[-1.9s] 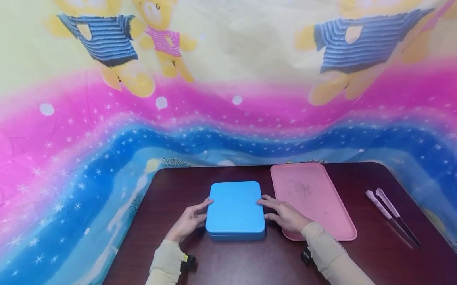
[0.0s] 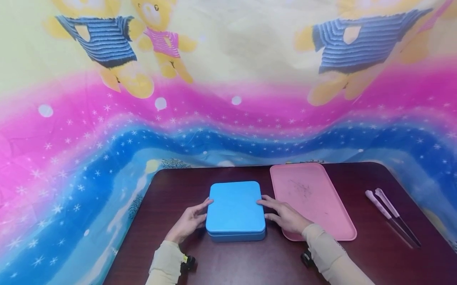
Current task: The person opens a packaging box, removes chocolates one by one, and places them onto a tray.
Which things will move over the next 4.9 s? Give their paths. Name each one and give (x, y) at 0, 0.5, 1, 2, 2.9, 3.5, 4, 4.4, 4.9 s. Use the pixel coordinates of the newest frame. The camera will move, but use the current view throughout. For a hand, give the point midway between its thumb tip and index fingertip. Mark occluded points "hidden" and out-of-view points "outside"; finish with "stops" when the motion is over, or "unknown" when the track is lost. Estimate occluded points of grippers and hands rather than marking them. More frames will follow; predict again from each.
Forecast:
blue square tin lid: (235, 207) (235, 207) (235, 205) (234, 197) (234, 191) (233, 187) (233, 186) (231, 183) (228, 183)
left hand: (213, 209) (214, 208) (213, 206) (212, 197) (207, 189) (206, 187) (206, 185) (206, 188) (203, 185)
right hand: (263, 209) (263, 209) (263, 208) (264, 197) (265, 189) (267, 184) (267, 183) (266, 185) (263, 185)

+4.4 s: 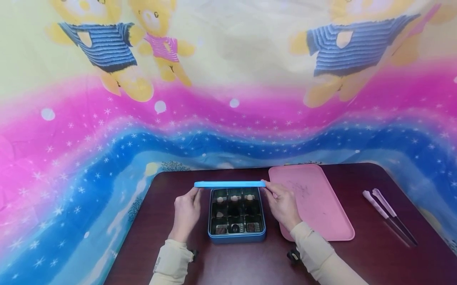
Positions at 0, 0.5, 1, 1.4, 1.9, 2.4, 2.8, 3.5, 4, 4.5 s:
blue square tin lid: (230, 184) (227, 184) (225, 182) (223, 181) (221, 181) (219, 183) (214, 185) (197, 194) (189, 199) (187, 202)
left hand: (205, 190) (202, 186) (198, 185) (195, 185) (192, 185) (190, 186) (187, 188) (170, 196) (163, 201) (160, 203)
right hand: (265, 186) (262, 186) (259, 187) (257, 187) (255, 188) (251, 188) (246, 190) (228, 198) (218, 203) (214, 205)

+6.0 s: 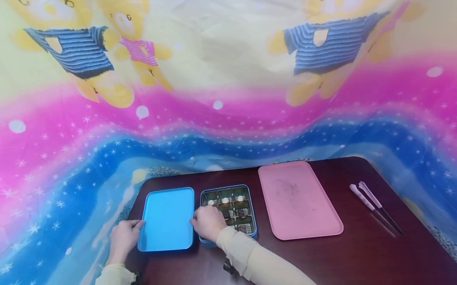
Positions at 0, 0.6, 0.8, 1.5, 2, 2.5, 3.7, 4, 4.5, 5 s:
blue square tin lid: (168, 219) (165, 223) (165, 224) (166, 227) stops
left hand: (142, 223) (141, 228) (141, 228) (142, 234) (145, 236) (146, 235) (142, 226) (143, 213) (149, 199) (154, 190)
right hand: (195, 225) (194, 226) (193, 228) (191, 231) (190, 231) (192, 232) (191, 230) (191, 224) (192, 200) (212, 178)

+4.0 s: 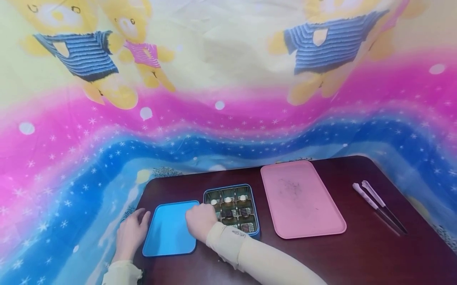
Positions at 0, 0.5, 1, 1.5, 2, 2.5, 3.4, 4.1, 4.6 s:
left hand: (147, 212) (153, 199) (158, 189) (160, 182) (169, 182) (179, 184) (192, 198) (198, 203) (200, 205)
right hand: (194, 223) (195, 199) (215, 177) (238, 170) (269, 162) (293, 159) (326, 165) (354, 175) (370, 183)

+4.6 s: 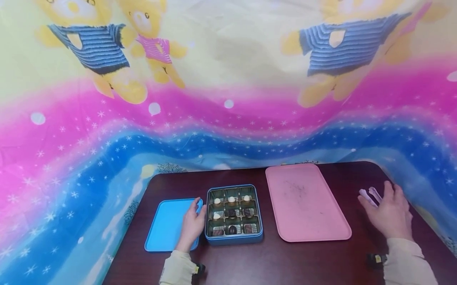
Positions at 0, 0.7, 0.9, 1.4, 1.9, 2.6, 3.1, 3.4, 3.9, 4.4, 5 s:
pink-tipped metal tongs: (384, 213) (384, 213) (384, 213) (384, 213) (383, 211) (382, 211) (383, 212) (382, 211) (382, 208) (381, 207) (383, 196)
right hand: (378, 189) (382, 199) (383, 202) (381, 208) (379, 204) (382, 210) (385, 215) (384, 215) (384, 209) (383, 207) (383, 190)

